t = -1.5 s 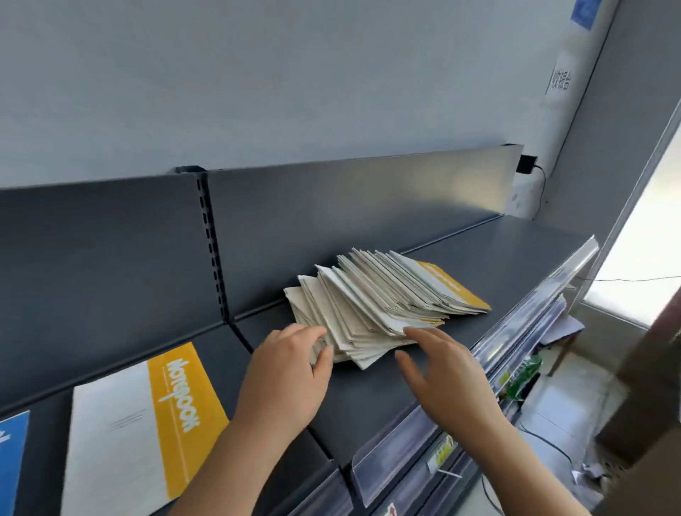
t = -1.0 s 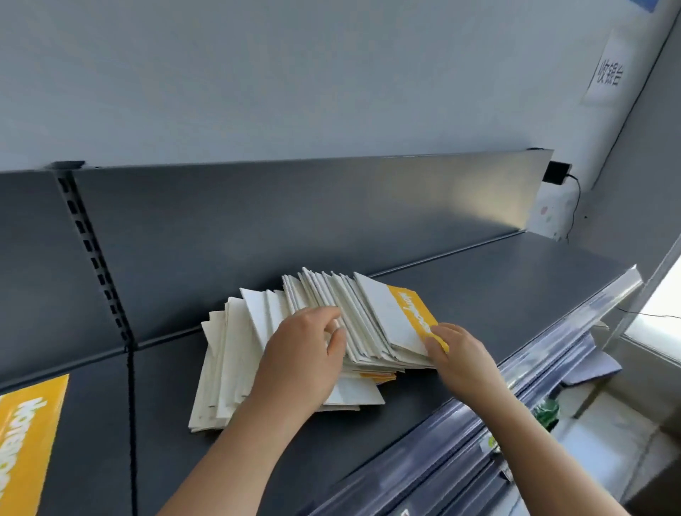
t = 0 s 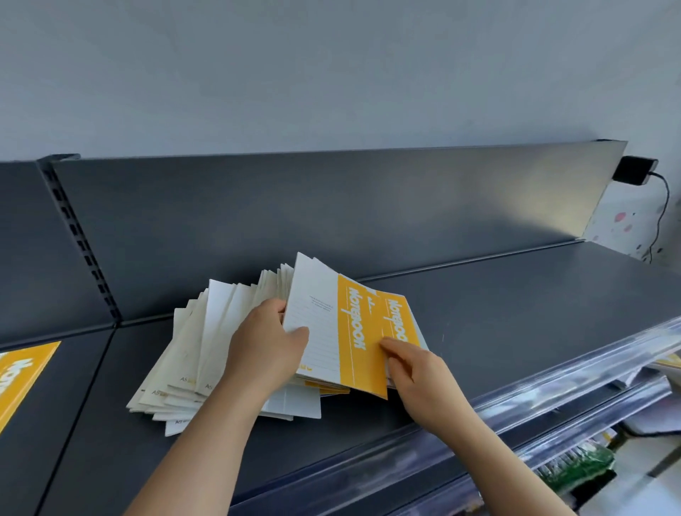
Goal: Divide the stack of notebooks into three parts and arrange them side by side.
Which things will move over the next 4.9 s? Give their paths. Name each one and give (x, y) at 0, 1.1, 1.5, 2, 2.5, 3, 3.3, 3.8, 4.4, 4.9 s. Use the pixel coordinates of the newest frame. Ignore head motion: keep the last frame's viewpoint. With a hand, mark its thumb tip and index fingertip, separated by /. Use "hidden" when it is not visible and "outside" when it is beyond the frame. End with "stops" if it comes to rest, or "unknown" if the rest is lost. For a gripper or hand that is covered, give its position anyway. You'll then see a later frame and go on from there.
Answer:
yellow and white notebooks: (340, 328) (19, 352) outside outside outside stops
yellow and white notebook: hidden (340, 342) (340, 342) (340, 342) (340, 342) (374, 326) (349, 336) (346, 336) (335, 344) (320, 327)
gray and white notebook: hidden hidden hidden hidden hidden hidden (390, 323) (391, 328) (381, 327) (378, 311)
left hand: (302, 323)/(302, 310) outside outside outside (5, 353)/(36, 339) (313, 318)/(321, 315) (338, 328)/(319, 326) (305, 317)/(295, 311) (298, 328)/(298, 319) (277, 328)/(273, 296)
right hand: (390, 350)/(375, 342) (70, 372)/(64, 334) outside outside (159, 342)/(180, 309) (402, 356)/(409, 373) (385, 367)/(373, 344) (402, 361)/(376, 355) (396, 360)/(369, 351) (373, 346)/(373, 332)

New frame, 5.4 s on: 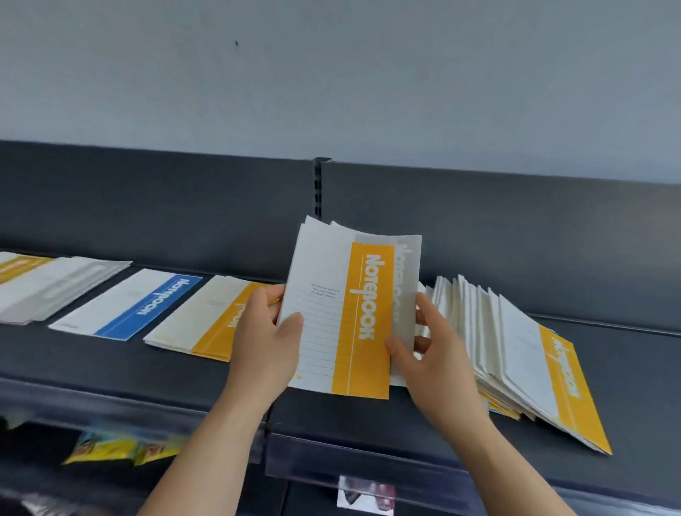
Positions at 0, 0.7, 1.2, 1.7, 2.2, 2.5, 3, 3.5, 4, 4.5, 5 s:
yellow and white notebook: (338, 314) outside outside (4, 281) outside outside outside outside outside outside hidden
gray and white notebook: (402, 298) (29, 314) (17, 286) (86, 276) (80, 274) (65, 285) stops
left hand: (296, 310)/(293, 289) outside outside outside outside outside outside outside outside outside (101, 341)/(137, 320)
right hand: (387, 330)/(399, 291) outside/(31, 314) outside (48, 287)/(67, 282) (18, 282)/(55, 274) outside outside outside outside outside/(24, 314) (138, 403)/(184, 377)

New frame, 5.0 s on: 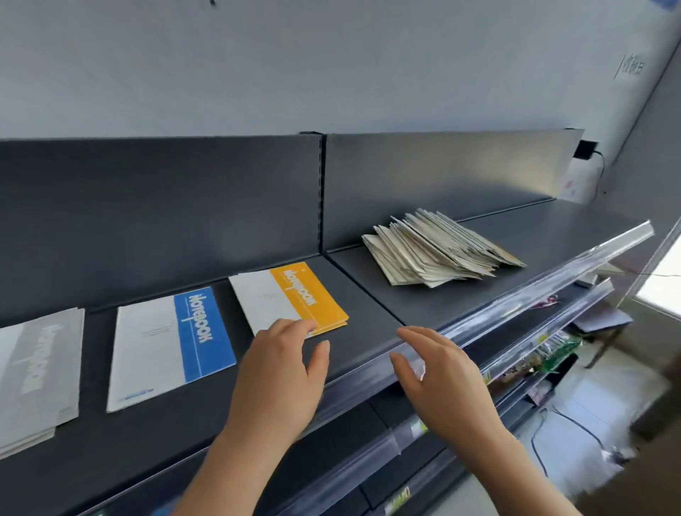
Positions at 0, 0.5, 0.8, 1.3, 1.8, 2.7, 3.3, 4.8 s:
yellow and white notebooks: (484, 243) (484, 243) (484, 243) (478, 237) (468, 236) (449, 224) (364, 251) (259, 310)
left hand: (325, 330)/(318, 307) (413, 255)/(405, 243) (454, 234)/(446, 224) (479, 224)/(472, 236) (462, 223)/(462, 224) (464, 222)/(466, 203) (380, 256)/(382, 224) (436, 226)/(438, 222)
right hand: (393, 350)/(395, 322) (459, 274)/(459, 260) (496, 252)/(492, 245) (501, 246)/(503, 256) (506, 241)/(496, 246) (499, 223)/(489, 219) (420, 247)/(418, 234) (479, 224)/(469, 215)

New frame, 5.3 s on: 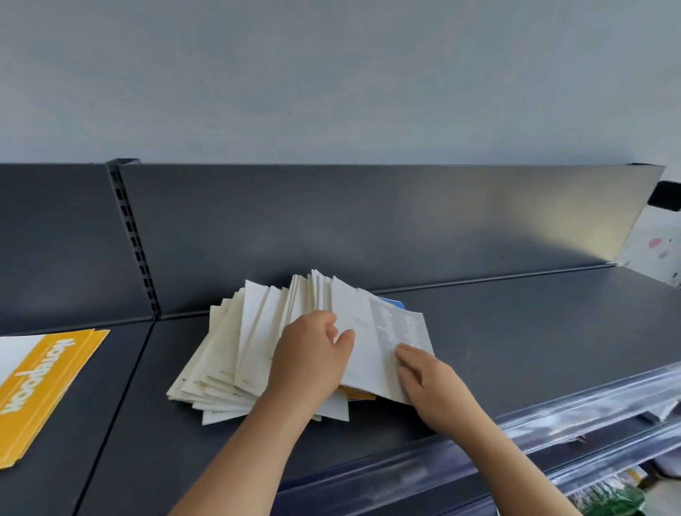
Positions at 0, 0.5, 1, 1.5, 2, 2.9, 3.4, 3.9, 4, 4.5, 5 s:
gray and white notebooks: (378, 340) (381, 342) (371, 345) (360, 354) (352, 341) outside hidden hidden hidden hidden hidden
left hand: (348, 328)/(334, 331) (345, 334)/(326, 329) (325, 340)/(306, 331) (319, 350)/(307, 337) (316, 344)/(300, 324) outside unknown
right hand: (404, 366)/(401, 366) (424, 365)/(407, 367) (418, 366)/(393, 372) (416, 366)/(390, 358) (383, 358)/(378, 341) outside unknown

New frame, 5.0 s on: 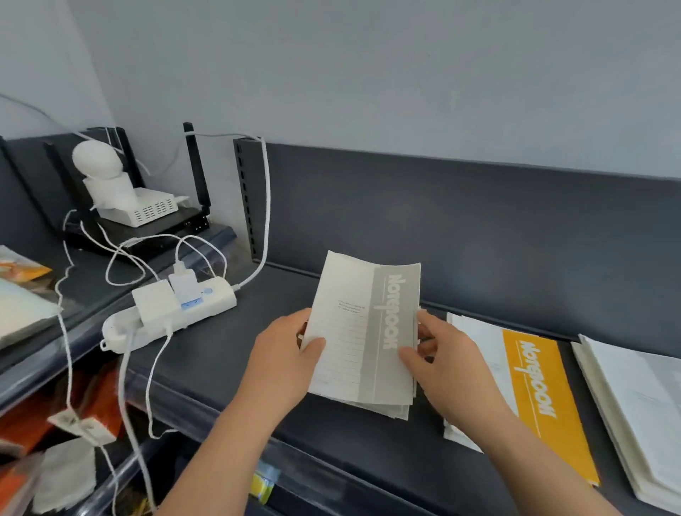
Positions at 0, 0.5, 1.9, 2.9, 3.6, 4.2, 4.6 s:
gray and white notebooks: (364, 330) (361, 341) (381, 323) stops
left hand: (320, 336)/(337, 313) (320, 329)/(326, 313) outside unknown
right hand: (400, 341)/(399, 313) (383, 348)/(404, 322) outside unknown

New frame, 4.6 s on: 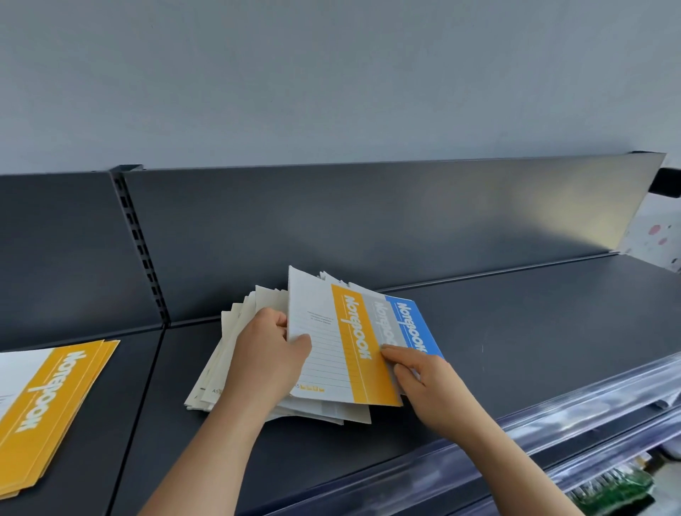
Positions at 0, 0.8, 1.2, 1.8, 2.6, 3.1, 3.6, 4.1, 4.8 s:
yellow and white notebook: (338, 340) (302, 335) (178, 359) outside outside outside outside outside outside
gray and white notebooks: (383, 325) (359, 303) (263, 307) outside outside outside outside outside outside
left hand: (301, 333)/(293, 326) (249, 338)/(254, 320) (118, 362)/(125, 344) outside outside outside outside outside outside
right hand: (395, 354)/(377, 345) (361, 335)/(373, 311) (259, 345)/(266, 306) outside outside (42, 384)/(46, 380) outside/(13, 386) outside outside

